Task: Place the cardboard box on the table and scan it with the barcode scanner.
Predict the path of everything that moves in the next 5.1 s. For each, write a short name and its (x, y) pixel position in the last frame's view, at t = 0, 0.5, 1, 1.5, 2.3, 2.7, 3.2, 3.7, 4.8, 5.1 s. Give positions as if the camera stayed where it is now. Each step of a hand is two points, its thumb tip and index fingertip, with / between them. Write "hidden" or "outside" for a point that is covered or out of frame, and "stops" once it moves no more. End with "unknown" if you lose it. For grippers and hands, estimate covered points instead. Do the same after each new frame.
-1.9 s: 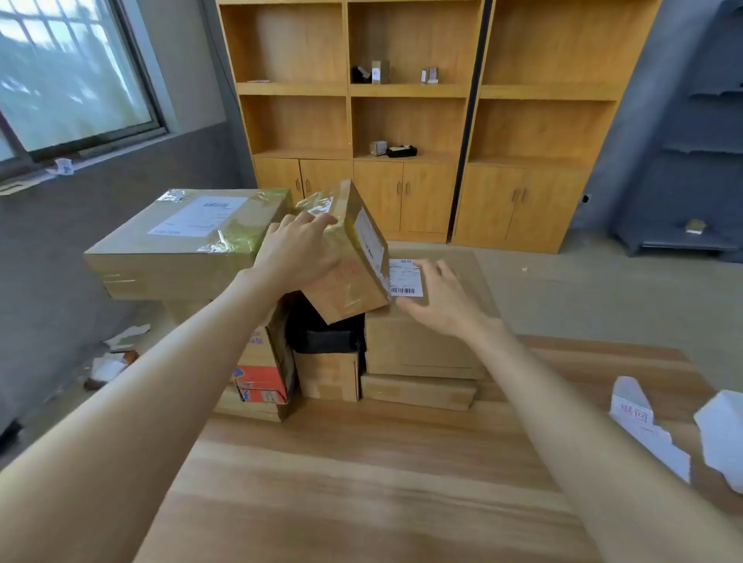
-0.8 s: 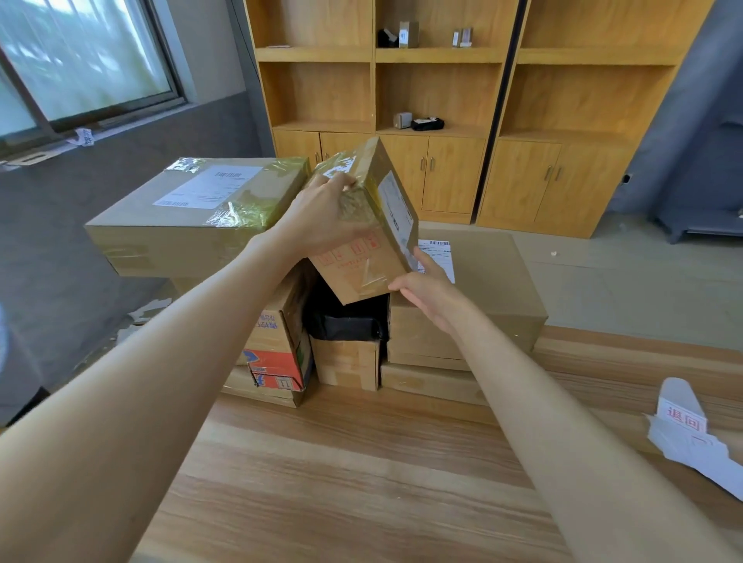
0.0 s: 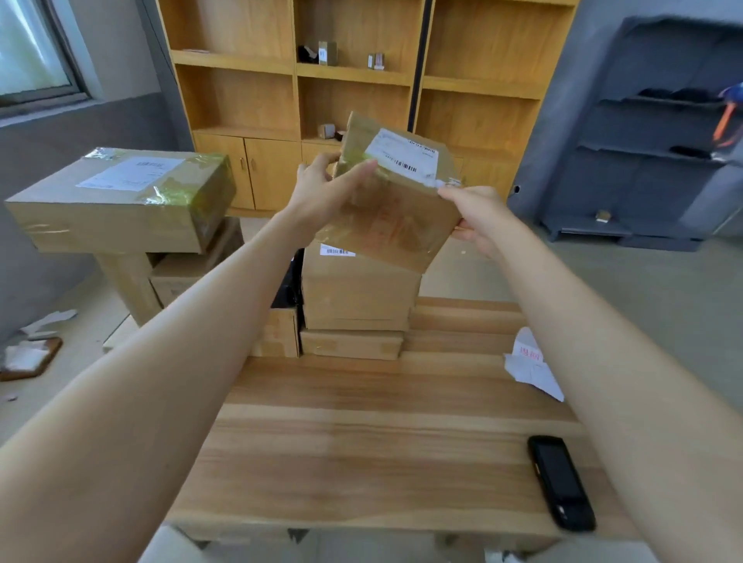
small taped cardboard box with shipping label: (392, 195) (444, 294) (462, 331) (457, 396) (427, 417) (428, 417) (434, 410) stops
black handheld barcode scanner: (561, 482) (561, 482) (561, 482) (561, 482) (561, 482) (561, 482) (565, 480) (561, 479) (505, 459) (476, 503)
left hand: (379, 158)/(348, 157) (418, 303)/(387, 290) (435, 383)/(400, 328) (430, 445)/(397, 393) (400, 455)/(377, 425) (399, 456)/(375, 424) (397, 452)/(378, 422) (405, 445)/(385, 418) (412, 460)/(389, 425) (413, 470)/(391, 428)
right hand: (435, 196)/(438, 197) (477, 307)/(495, 297) (495, 378)/(513, 351) (484, 443)/(497, 410) (452, 456)/(466, 427) (459, 443)/(476, 424) (547, 485)/(578, 473) (540, 506)/(577, 496) (478, 452)/(465, 440) (451, 503)/(445, 486)

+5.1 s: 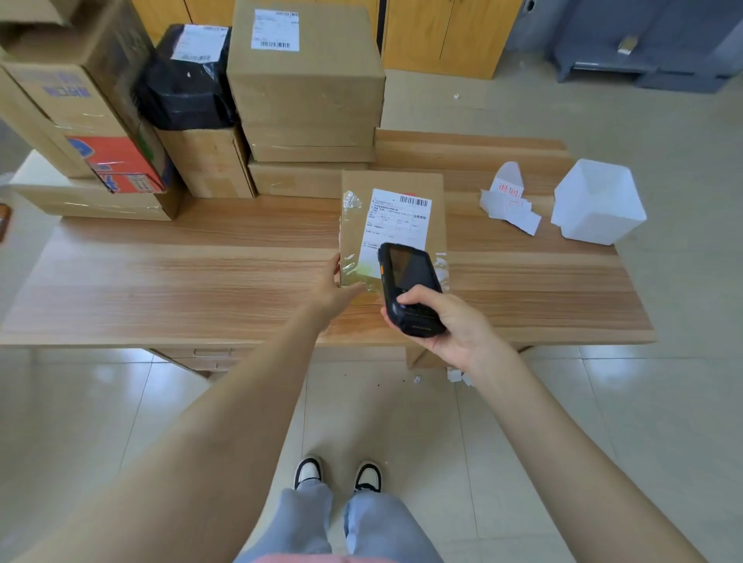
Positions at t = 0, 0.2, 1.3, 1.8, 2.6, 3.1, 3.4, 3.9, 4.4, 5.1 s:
black handheld barcode scanner: (411, 289) (407, 306) (399, 309) (402, 298) (400, 289) (399, 289) (399, 288) (465, 254) (511, 298) (504, 305)
left hand: (367, 288)/(348, 254) (367, 287)/(351, 252) (369, 281)/(350, 250) (366, 279)/(345, 252) (366, 275)/(342, 249) stops
right hand: (394, 302)/(393, 293) (388, 320)/(394, 308) (382, 326)/(392, 309) (382, 320)/(391, 299) (379, 306)/(387, 288) (381, 306)/(392, 291) (378, 303)/(390, 289) (440, 272)/(466, 250) (486, 314)/(515, 297) (486, 326)/(514, 304)

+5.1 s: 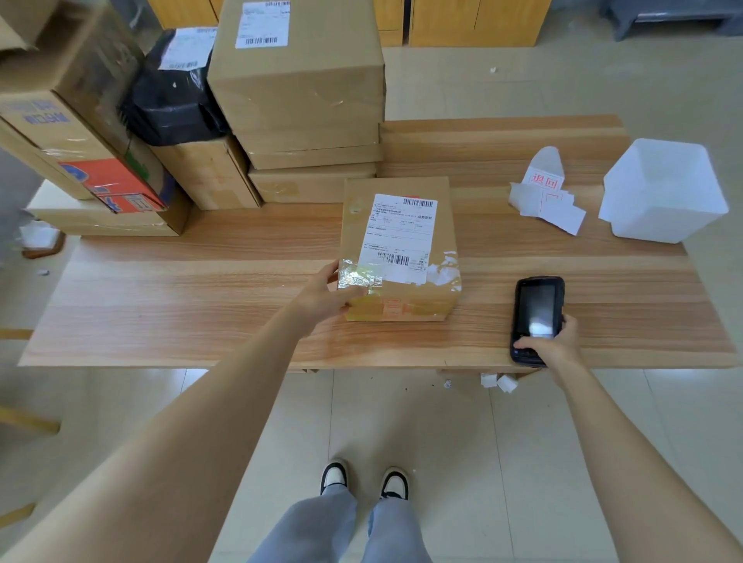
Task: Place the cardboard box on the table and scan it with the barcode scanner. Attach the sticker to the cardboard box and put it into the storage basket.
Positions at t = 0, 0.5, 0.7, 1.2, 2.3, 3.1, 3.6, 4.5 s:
white sticker with red characters: (543, 180) (543, 180) (543, 180) (543, 180) (542, 180) (544, 130) (499, 177) (495, 231)
translucent sticker backing paper: (547, 160) (547, 160) (547, 160) (547, 160) (552, 153) (556, 97) (511, 133) (509, 184)
left hand: (366, 290)/(351, 261) (367, 287)/(347, 259) (368, 284)/(349, 257) (422, 177)/(396, 144) (515, 176)/(493, 165) (539, 132)/(524, 119) (497, 167)/(500, 156) (493, 217)/(500, 207)
right hand: (513, 348)/(549, 319) (523, 343)/(548, 325) (534, 317)/(566, 298) (546, 233)/(574, 217) (548, 174)/(557, 182) (563, 116)/(552, 122) (499, 158)/(494, 164) (497, 212)/(492, 220)

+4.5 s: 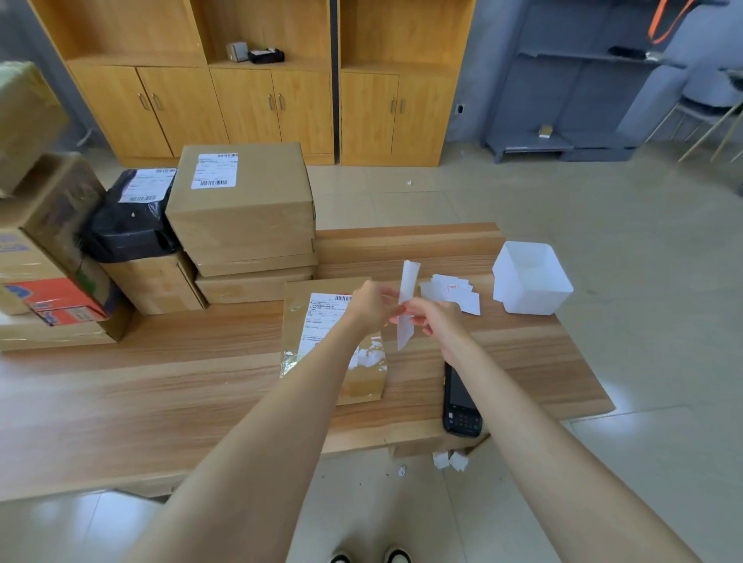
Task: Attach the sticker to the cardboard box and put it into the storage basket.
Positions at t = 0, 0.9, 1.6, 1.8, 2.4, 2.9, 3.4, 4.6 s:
white sticker with red characters: (405, 319) (409, 321) (403, 317) (401, 310) (385, 289) (409, 268) (437, 274) (477, 279)
translucent sticker backing paper: (409, 284) (418, 285) (420, 284) (418, 275) (418, 283) (450, 272) (497, 257) (540, 265)
left hand: (401, 309)/(406, 301) (397, 315)/(410, 300) (389, 306)/(400, 299) (374, 298)/(390, 296) (356, 289)/(369, 287) (378, 266)/(389, 268) (423, 254)/(426, 256) (462, 262)/(466, 267)
right hand: (403, 305)/(402, 311) (403, 303)/(402, 307) (405, 305)/(408, 298) (411, 303)/(414, 294) (421, 293)/(445, 276) (473, 269)/(472, 263) (519, 258)/(513, 250) (536, 270)/(538, 267)

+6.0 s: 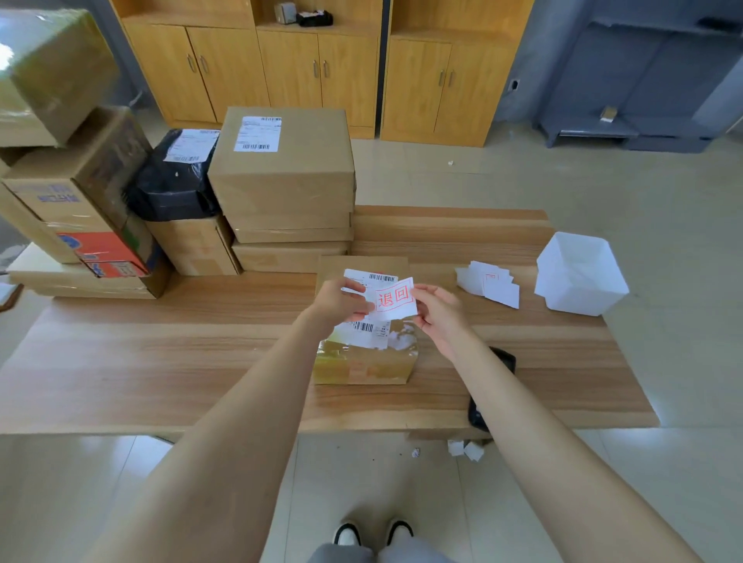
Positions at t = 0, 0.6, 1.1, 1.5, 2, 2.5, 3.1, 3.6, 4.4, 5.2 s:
small taped cardboard box with shipping label: (366, 325) (366, 325) (366, 325) (366, 325) (366, 325) (366, 325) (366, 325) (366, 325) (364, 316) (254, 318)
white sticker with red characters: (395, 298) (402, 333) (399, 337) (398, 338) (398, 340) outside outside stops
left hand: (372, 309)/(364, 295) (379, 339)/(365, 319) (373, 345)/(364, 327) (371, 345)/(364, 326) (374, 341)/(365, 328) (389, 340)/(390, 306) (389, 361)/(382, 319) (363, 340)/(335, 312) (347, 331)/(325, 310) (243, 353)/(198, 336)
right hand: (409, 294)/(412, 290) (420, 328)/(420, 328) (418, 333)/(416, 333) (417, 334)/(415, 335) (417, 330)/(421, 332) (396, 342)/(398, 308) (389, 349)/(395, 333) (409, 343)/(426, 317) (386, 325)/(400, 311) (283, 326)/(296, 293)

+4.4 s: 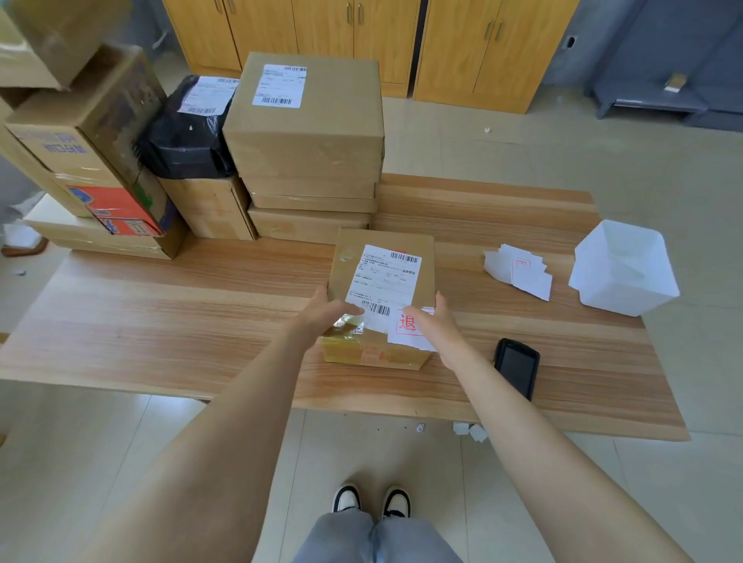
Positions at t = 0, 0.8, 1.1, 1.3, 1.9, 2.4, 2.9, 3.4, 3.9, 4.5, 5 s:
small taped cardboard box with shipping label: (381, 298) (262, 297) (127, 365) (9, 447) outside outside hidden hidden hidden outside outside
left hand: (361, 313)/(340, 287) (251, 331)/(206, 308) (140, 418)/(53, 407) (33, 506)/outside outside unknown
right hand: (404, 310)/(420, 295) (294, 305)/(311, 269) (176, 357)/(190, 297) (73, 426)/(98, 344) outside outside outside unknown

